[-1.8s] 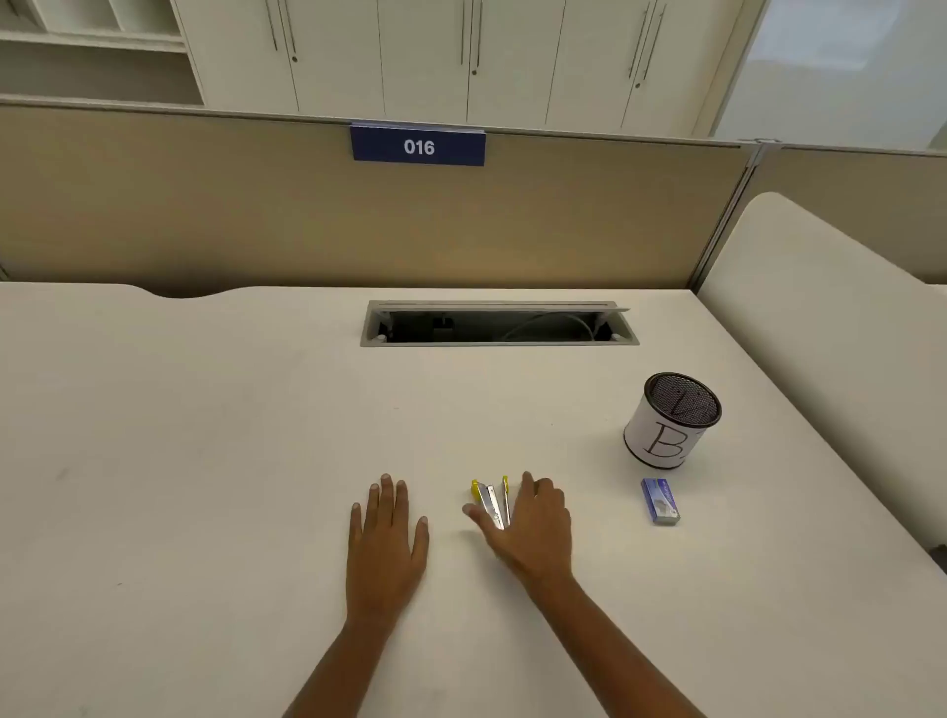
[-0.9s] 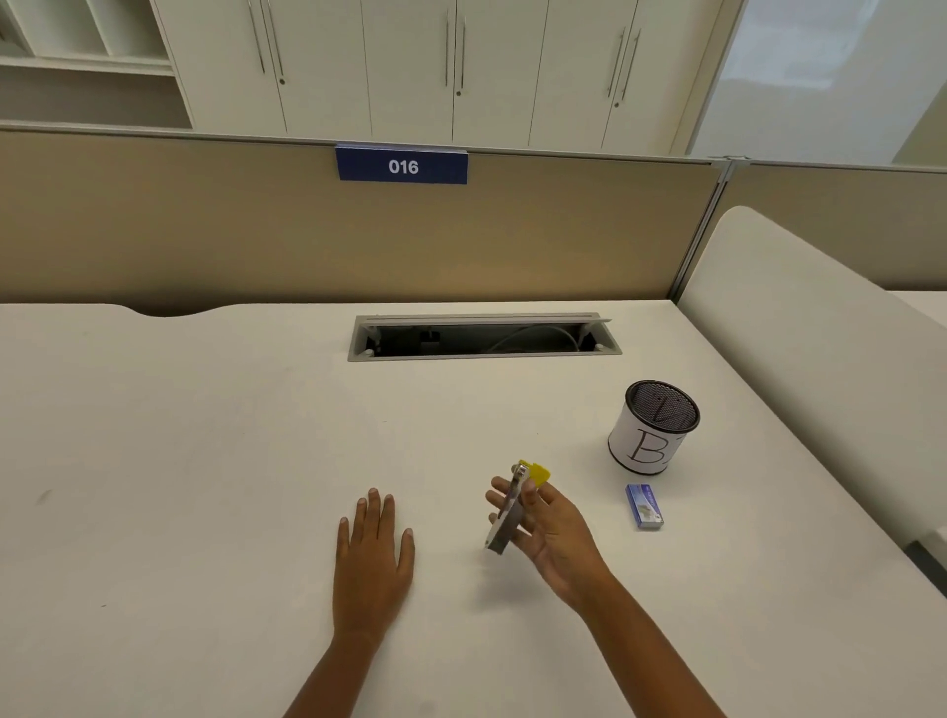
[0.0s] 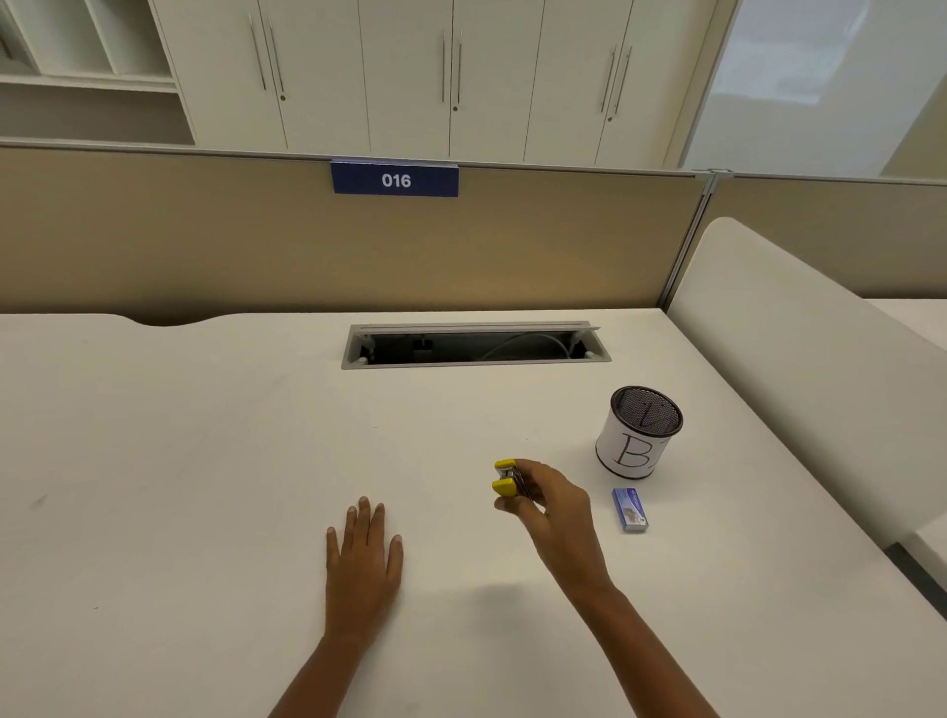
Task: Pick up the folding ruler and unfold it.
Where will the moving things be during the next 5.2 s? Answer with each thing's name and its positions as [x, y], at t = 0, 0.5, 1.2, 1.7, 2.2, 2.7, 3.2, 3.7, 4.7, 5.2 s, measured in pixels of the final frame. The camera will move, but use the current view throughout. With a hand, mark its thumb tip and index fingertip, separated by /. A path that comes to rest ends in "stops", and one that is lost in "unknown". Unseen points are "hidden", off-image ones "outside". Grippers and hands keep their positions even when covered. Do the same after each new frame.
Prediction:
metal stapler with yellow tips: [511, 478] [497, 517] [490, 530] [454, 518] [457, 503] [457, 511] [460, 522] [482, 542] [467, 552] [425, 513]
left hand: [397, 532]/[376, 504] [496, 499]/[507, 478] [471, 491]/[488, 495] [428, 473]/[442, 482] [432, 452]/[459, 462] [432, 460]/[458, 471] [442, 470]/[462, 485] [470, 495]/[491, 516] [447, 518]/[470, 519] [390, 479]/[406, 477]
right hand: [510, 498]/[495, 471] [490, 507]/[474, 492] [464, 527]/[472, 502] [512, 564]/[537, 500] [510, 581]/[538, 499] [510, 578]/[540, 499] [512, 577]/[540, 501] [462, 512]/[464, 489] [447, 503]/[454, 503] [450, 512]/[453, 512]

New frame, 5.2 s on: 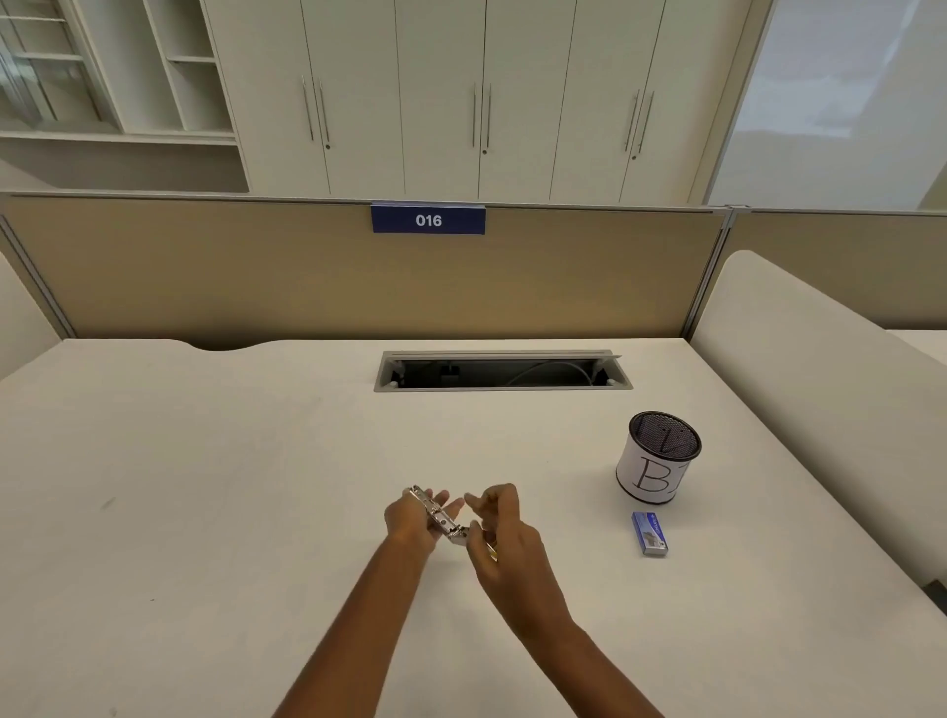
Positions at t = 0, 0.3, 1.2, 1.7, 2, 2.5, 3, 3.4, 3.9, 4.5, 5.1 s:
metal stapler with yellow tips: [448, 524] [466, 531] [495, 562] [499, 580] [497, 582] [497, 577] [495, 577] [492, 575] [508, 614] [509, 588] [502, 589]
left hand: [416, 494]/[432, 492] [420, 473]/[445, 481] [460, 473]/[494, 484] [475, 481]/[503, 496] [476, 485]/[502, 499] [475, 490]/[499, 505] [472, 493]/[497, 507] [470, 496]/[494, 508] [484, 518]/[496, 528] [478, 506]/[504, 520] [485, 518]/[501, 525]
right hand: [471, 521]/[474, 520] [484, 545]/[488, 535] [488, 543]/[493, 534] [496, 519]/[486, 481] [489, 527]/[472, 475] [483, 534]/[479, 498] [477, 538]/[474, 496] [474, 534]/[471, 505] [482, 539]/[486, 534] [497, 539]/[491, 513] [487, 531]/[481, 514]

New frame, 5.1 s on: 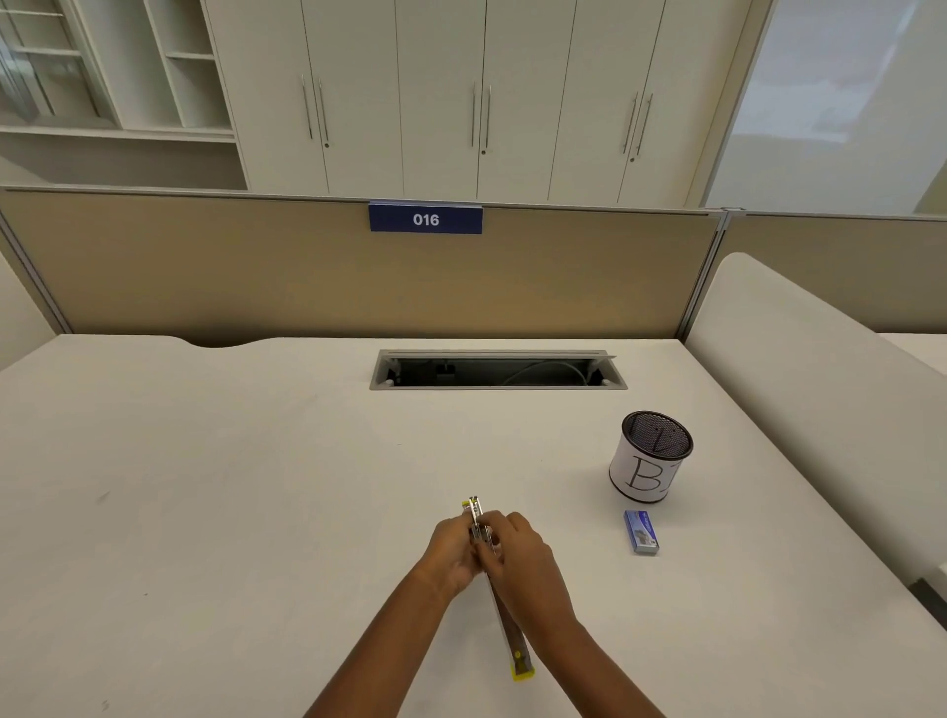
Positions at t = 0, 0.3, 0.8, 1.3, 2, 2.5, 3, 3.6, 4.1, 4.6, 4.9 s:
metal stapler with yellow tips: [494, 585] [497, 588] [473, 560] [477, 565] [480, 570] [479, 576] [459, 595] [458, 593] [434, 595] [427, 593] [432, 601]
left hand: [479, 514]/[494, 522] [483, 514]/[499, 521] [450, 488]/[477, 500] [463, 490]/[478, 491] [471, 489]/[491, 485] [477, 495]/[491, 493] [459, 520]/[469, 518] [451, 515]/[467, 514] [425, 528]/[439, 526] [425, 523]/[432, 523] [423, 529]/[428, 523]
right hand: [480, 527]/[475, 510] [478, 523]/[481, 516] [467, 542]/[472, 532] [491, 589]/[464, 551] [505, 533]/[479, 479] [505, 538]/[476, 481] [472, 571]/[448, 513] [459, 563]/[447, 535] [451, 606]/[435, 549] [528, 565]/[512, 557] [495, 549]/[487, 537]

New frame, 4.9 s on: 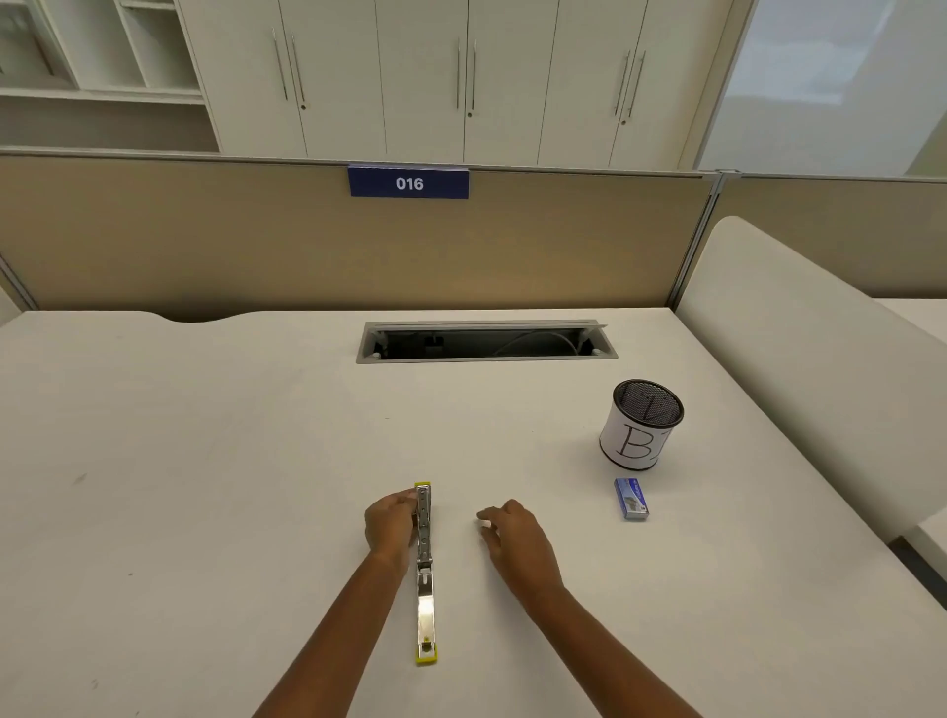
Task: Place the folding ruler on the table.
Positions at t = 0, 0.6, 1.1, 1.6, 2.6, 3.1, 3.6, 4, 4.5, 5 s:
metal stapler with yellow tips: [425, 571] [436, 578] [438, 577] [436, 572] [438, 587] stops
left hand: [413, 502]/[419, 496] [421, 511]/[431, 504] [420, 502]/[427, 501] [420, 505]/[423, 500] [415, 511]/[425, 501] [412, 509]/[421, 503] [413, 508]/[422, 504] [418, 506]/[427, 499] [422, 495]/[410, 539] [426, 496]/[410, 529]
right hand: [486, 520]/[478, 508] [497, 516]/[496, 519] [487, 519]/[491, 516] [512, 510]/[504, 513] [502, 516]/[497, 519] [505, 521]/[486, 513] [508, 514]/[498, 518] [503, 518]/[503, 522] [561, 471]/[557, 472] [656, 392]/[652, 395]

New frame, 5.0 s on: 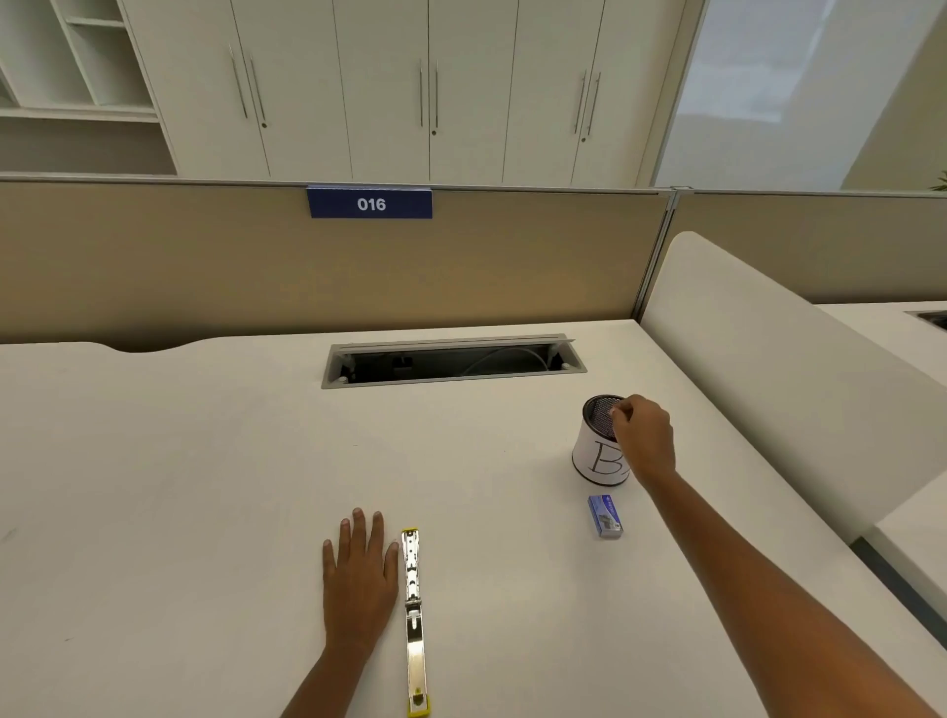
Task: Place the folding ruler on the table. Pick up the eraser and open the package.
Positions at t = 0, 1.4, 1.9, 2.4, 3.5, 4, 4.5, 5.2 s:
small blue box: [605, 515] [595, 510] [509, 523] [464, 517] [447, 516] [444, 508] [447, 515] [453, 516]
left hand: [395, 529]/[381, 564] [374, 545]/[371, 513] [421, 511]/[431, 493] [447, 509]/[467, 504] [419, 498]/[447, 488] [417, 494]/[442, 481] [422, 502]/[440, 488] [431, 502]/[450, 493]
right hand: [624, 408]/[620, 410] [602, 534]/[603, 522] [509, 544]/[511, 531] [458, 529]/[463, 520] [455, 564]/[451, 530] [466, 566]/[469, 549] [471, 548]/[464, 532] [484, 544]/[473, 527]

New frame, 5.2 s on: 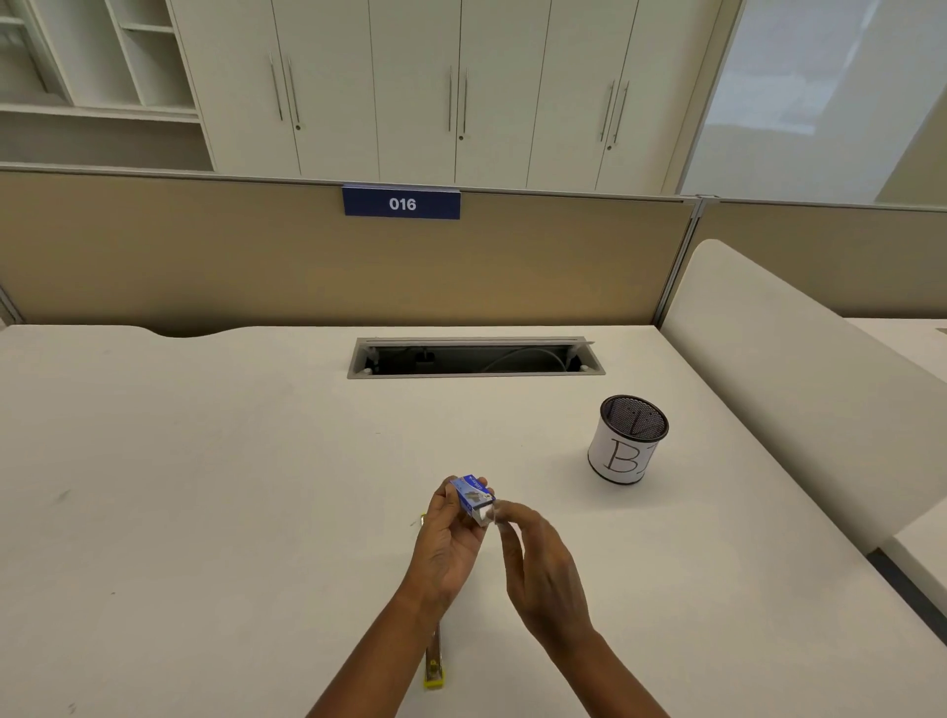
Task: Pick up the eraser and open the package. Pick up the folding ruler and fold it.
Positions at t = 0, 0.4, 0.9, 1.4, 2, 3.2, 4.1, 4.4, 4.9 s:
metal stapler with yellow tips: [434, 651] [434, 651] [434, 651] [434, 651] [434, 651] [434, 651] [415, 581] stops
small blue box: [473, 497] [482, 499] [484, 505] [496, 512] [505, 528] [602, 521] stops
left hand: [452, 486]/[470, 478] [461, 488]/[480, 482] [466, 491]/[484, 483] [486, 498]/[503, 494] [492, 521]/[499, 511] [392, 514]/[407, 502] [377, 516]/[376, 502] stops
right hand: [504, 521]/[493, 506] [495, 525]/[490, 527] [485, 538]/[489, 529] [501, 530]/[492, 531] [505, 539]/[512, 535] [525, 525]/[498, 506] [419, 506]/[415, 503] [427, 516]/[424, 520] [416, 513]/[416, 514]

